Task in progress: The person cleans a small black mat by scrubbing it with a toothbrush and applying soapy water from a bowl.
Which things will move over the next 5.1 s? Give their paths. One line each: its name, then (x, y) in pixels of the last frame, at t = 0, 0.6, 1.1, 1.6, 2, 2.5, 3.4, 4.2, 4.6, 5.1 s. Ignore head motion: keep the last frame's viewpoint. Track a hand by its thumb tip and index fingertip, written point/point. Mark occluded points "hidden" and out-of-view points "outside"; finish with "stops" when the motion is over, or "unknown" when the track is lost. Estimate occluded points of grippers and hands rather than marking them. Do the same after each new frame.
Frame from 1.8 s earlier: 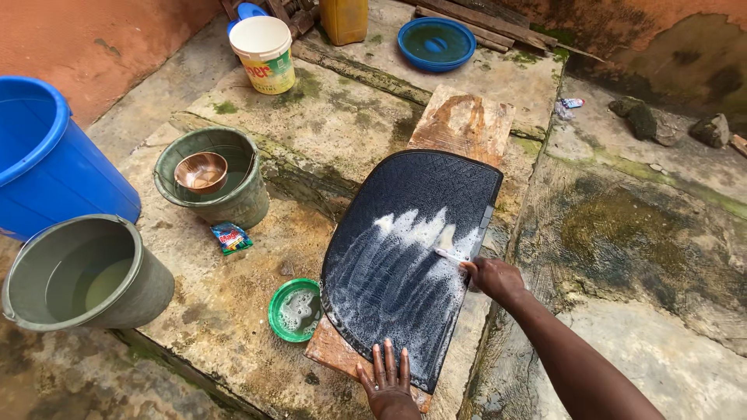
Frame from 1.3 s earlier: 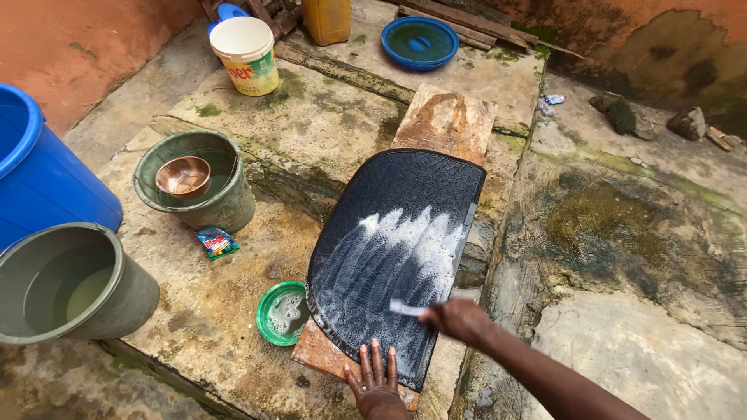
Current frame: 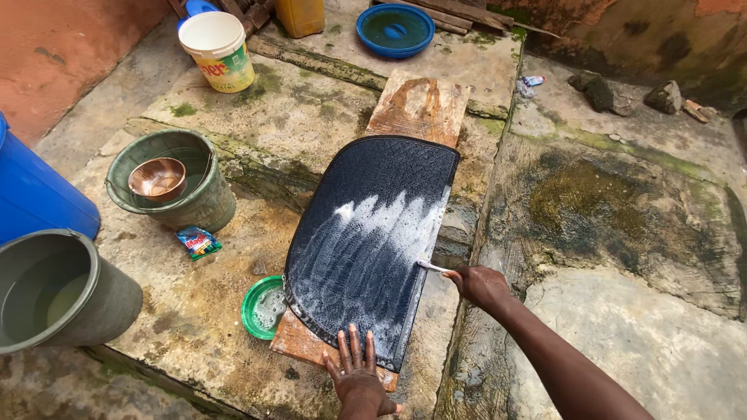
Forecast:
white and pink toothbrush: (440, 270) (408, 328) (416, 279) (421, 252) (411, 251) (382, 305) (410, 232) (399, 235) (380, 228) (333, 290)
left hand: (399, 407)/(367, 331) (397, 407)/(366, 330) (398, 404)/(368, 328) (395, 395)/(372, 333) (391, 393)/(374, 333) (389, 388)/(372, 329) (383, 379)/(374, 330) (380, 384)/(376, 329) (378, 383)/(377, 330) (391, 384)/(377, 334)
right hand: (447, 281)/(455, 284) (430, 321)/(445, 310) (434, 282)/(438, 278) (433, 255)/(438, 267) (431, 265)/(434, 256) (403, 285)/(416, 289) (423, 233)/(419, 235) (397, 247)/(402, 260) (377, 243)/(379, 253) (356, 274)/(370, 283)

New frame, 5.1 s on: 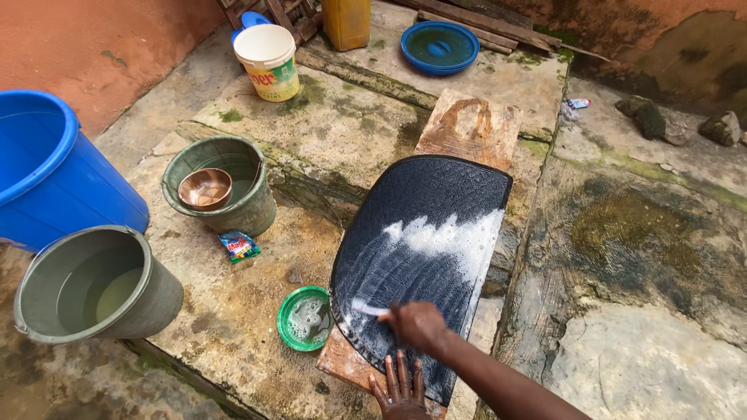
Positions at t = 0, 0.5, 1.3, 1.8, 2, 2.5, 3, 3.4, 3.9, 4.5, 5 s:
white and pink toothbrush: (376, 310) (381, 284) (369, 285) (424, 283) (413, 345) (453, 383) (457, 386) (426, 367) (437, 382) (424, 385) (420, 388)
left hand: (428, 414)/(415, 360) (435, 407)/(417, 357) (441, 398)/(419, 354) outside/(416, 358) outside/(419, 359) outside/(418, 358) (434, 405)/(371, 346) (439, 405)/(371, 344) (438, 399)/(372, 341) (428, 400)/(364, 342) (424, 403)/(364, 345)
right hand: (400, 297)/(412, 307) (398, 287)/(408, 292) (385, 285)/(398, 284) (427, 298)/(434, 300) (435, 336)/(443, 348) (470, 392)/(476, 415) (475, 401)/outside (443, 378)/(449, 395) (454, 398)/(456, 408) (439, 398)/(443, 409) (436, 406)/(440, 409)

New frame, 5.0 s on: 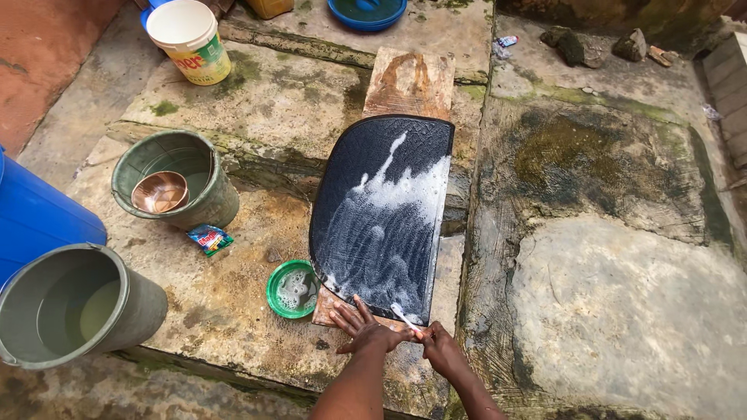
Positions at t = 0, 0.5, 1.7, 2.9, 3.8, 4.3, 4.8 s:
white and pink toothbrush: (409, 323) (417, 321) (421, 308) (426, 294) (428, 271) (432, 267) (432, 305)
left hand: (414, 333)/(353, 300) (417, 331)/(352, 298) (419, 334)/(354, 300) (419, 331)/(359, 293) (383, 288)/(356, 277) stops
right hand: (425, 334)/(428, 336) (429, 338)/(428, 341) (437, 326)/(437, 332) (436, 306)/(439, 314) (442, 288)/(443, 297) (441, 286)/(442, 289) (445, 319)/(445, 327)

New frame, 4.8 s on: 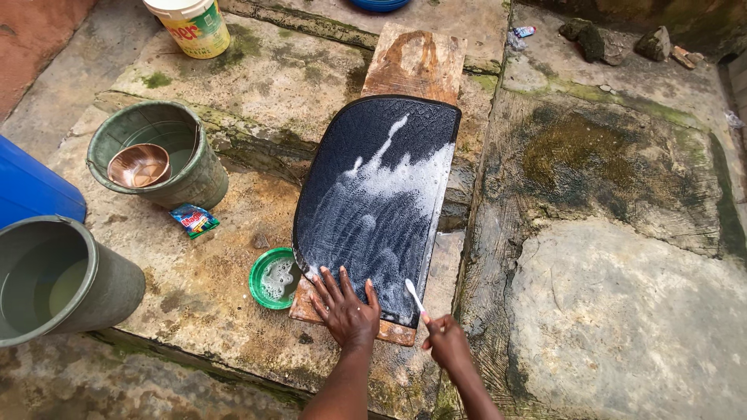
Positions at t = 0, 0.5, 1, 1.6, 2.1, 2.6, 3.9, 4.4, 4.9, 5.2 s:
white and pink toothbrush: (419, 303) (423, 316) (426, 254) (416, 264) (407, 272) (417, 282) (419, 258) (401, 275) (400, 292) (401, 257)
right hand: (431, 319)/(431, 327) (434, 333)/(432, 343) (436, 274)/(435, 280) (428, 279)/(428, 289) (423, 284)/(423, 295) (430, 295)/(432, 309) (432, 278)/(433, 290) (419, 286)/(423, 298) (418, 290)/(423, 302) (417, 265)/(423, 274)

